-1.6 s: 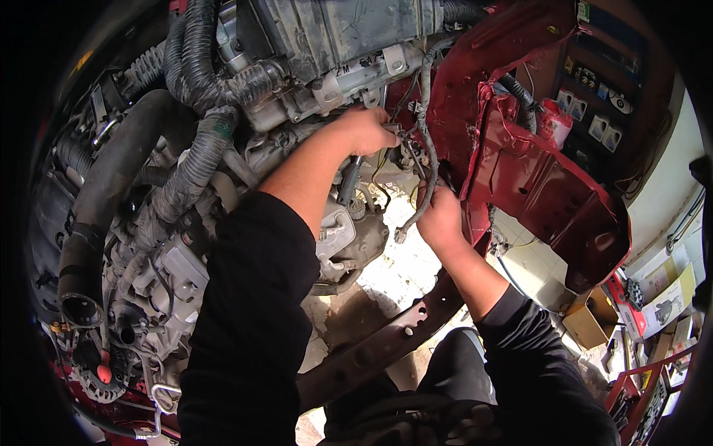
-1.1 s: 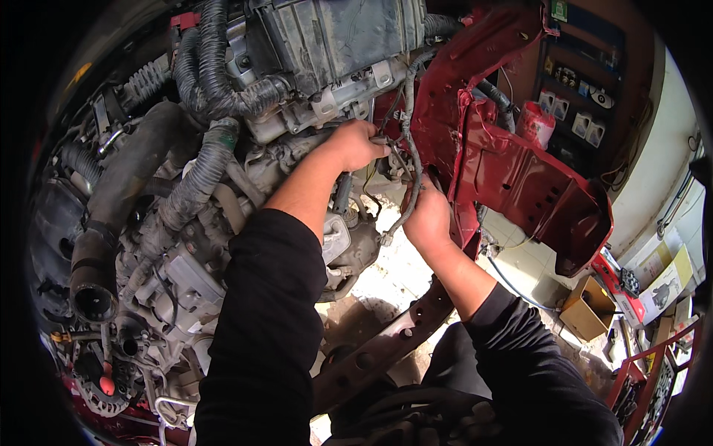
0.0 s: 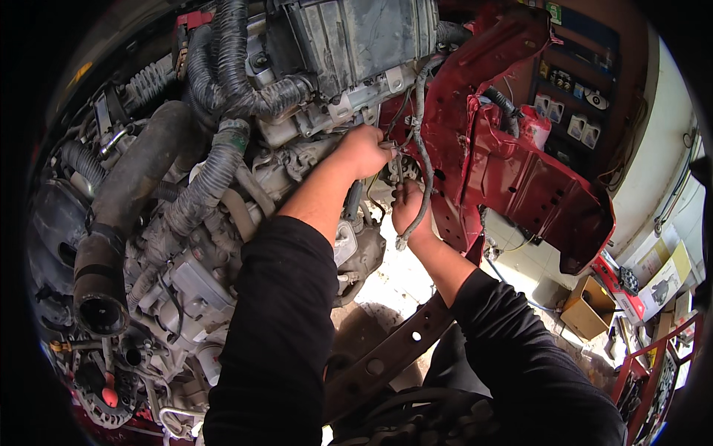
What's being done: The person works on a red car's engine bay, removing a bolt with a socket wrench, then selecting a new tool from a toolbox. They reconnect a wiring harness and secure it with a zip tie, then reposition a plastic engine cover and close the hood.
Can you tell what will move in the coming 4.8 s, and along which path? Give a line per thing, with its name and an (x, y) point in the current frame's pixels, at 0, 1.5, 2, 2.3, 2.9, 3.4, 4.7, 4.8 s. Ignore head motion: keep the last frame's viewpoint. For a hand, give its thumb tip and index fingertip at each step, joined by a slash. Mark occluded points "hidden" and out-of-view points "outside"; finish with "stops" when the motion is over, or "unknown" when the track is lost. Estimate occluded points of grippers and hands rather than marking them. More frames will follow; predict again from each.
slim steel spanner: (399, 171) (409, 166) (402, 169) (409, 170) (410, 160) (410, 160) (411, 167) (410, 167)
right hand: (399, 187)/(400, 190) (416, 194)/(419, 188) (406, 191)/(408, 190) (412, 195)/(415, 193) (414, 185)/(417, 180) (420, 183)/(423, 174) (415, 184)/(418, 182) (417, 183)/(419, 179)

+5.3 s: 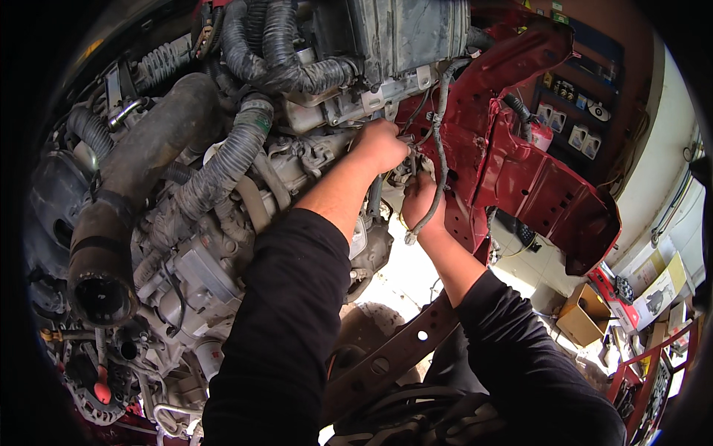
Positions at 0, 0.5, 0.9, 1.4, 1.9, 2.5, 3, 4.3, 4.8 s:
slim steel spanner: (413, 164) (416, 169) (416, 179) (416, 183) (417, 186) (413, 188) (422, 173) (413, 167) (417, 171)
right hand: (412, 181)/(413, 180) (412, 188)/(414, 191) (416, 200)/(417, 206) (416, 200)/(416, 204) (417, 203)/(415, 209) (410, 207)/(409, 209) (423, 199)/(425, 197) (416, 189)/(416, 184) (415, 193)/(415, 186)

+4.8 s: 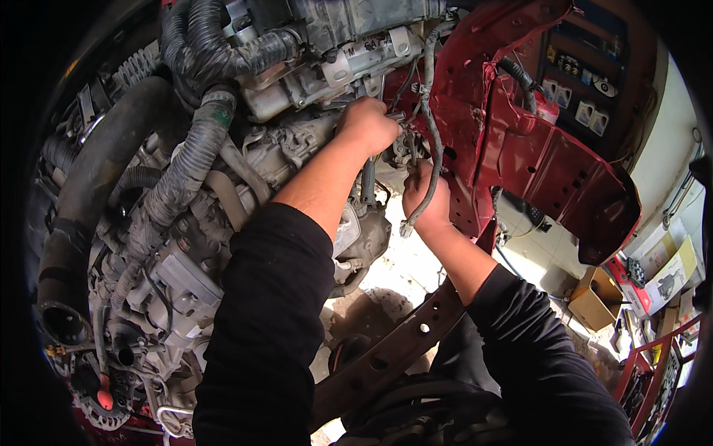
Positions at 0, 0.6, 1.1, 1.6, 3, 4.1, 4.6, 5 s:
right hand: (413, 174)/(412, 167) (424, 166)/(425, 162) (400, 165)/(400, 165) (421, 167)/(423, 168) (423, 160)/(425, 159) (419, 170)/(420, 168) (422, 165)/(423, 161) (422, 162)/(423, 161)

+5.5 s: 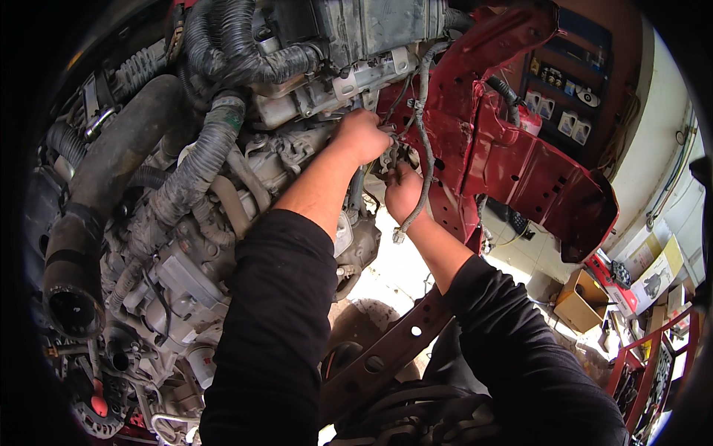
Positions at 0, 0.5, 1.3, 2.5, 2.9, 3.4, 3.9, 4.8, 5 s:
socket ratchet with black handle: (387, 129) (387, 127) (385, 129) hidden hidden hidden (354, 182) (391, 180) (391, 180)
left hand: (386, 138)/(376, 135) (387, 138)/(375, 134) (385, 145)/(374, 131) (322, 114)/(319, 105) (322, 110)/(320, 99) (318, 126)/(312, 114) (370, 152)/(359, 151) (368, 172)/(364, 156) (365, 170)/(364, 153)
right hand: (391, 173)/(390, 174) (412, 170)/(414, 169) (402, 188)/(405, 189) (522, 419)/(519, 420) (636, 405)/(630, 409) (588, 317)/(592, 317) (369, 249)/(383, 209) (393, 195)/(393, 190) (394, 195)/(392, 190)

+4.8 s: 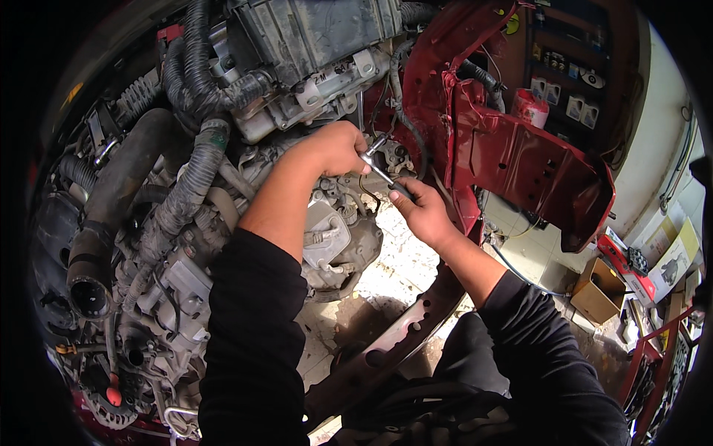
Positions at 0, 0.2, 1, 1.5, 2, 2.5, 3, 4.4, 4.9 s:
socket ratchet with black handle: (387, 178) (387, 178) (377, 168) (377, 167) (376, 167) (381, 173) (387, 169) (383, 168) (394, 158)
right hand: (390, 193)/(391, 187) (390, 192)/(389, 188) (372, 175)/(374, 177) (386, 177)/(394, 174) (385, 185)/(385, 178) (395, 212)/(385, 197) (411, 202)/(406, 180) (421, 168)/(397, 177) (439, 158)/(410, 165)

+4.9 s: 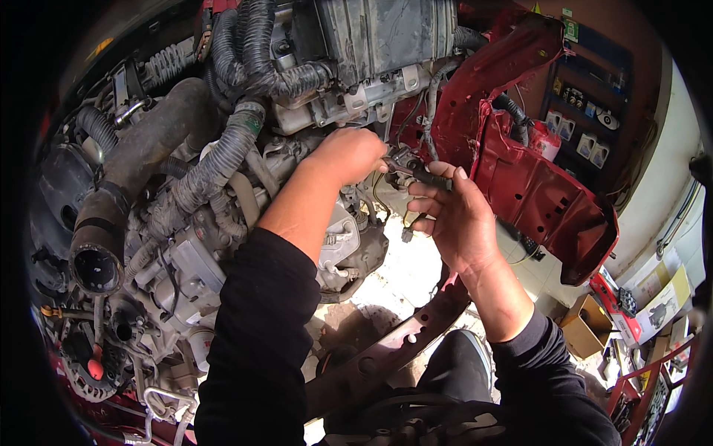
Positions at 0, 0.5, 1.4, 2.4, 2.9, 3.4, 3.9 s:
socket ratchet with black handle: (414, 173) (406, 188) (419, 163) (397, 157) (396, 155) (417, 182) (410, 184)
right hand: (459, 179)/(430, 182) (424, 214)/(422, 205) (439, 161)/(433, 151) (600, 215)/(584, 204) stops

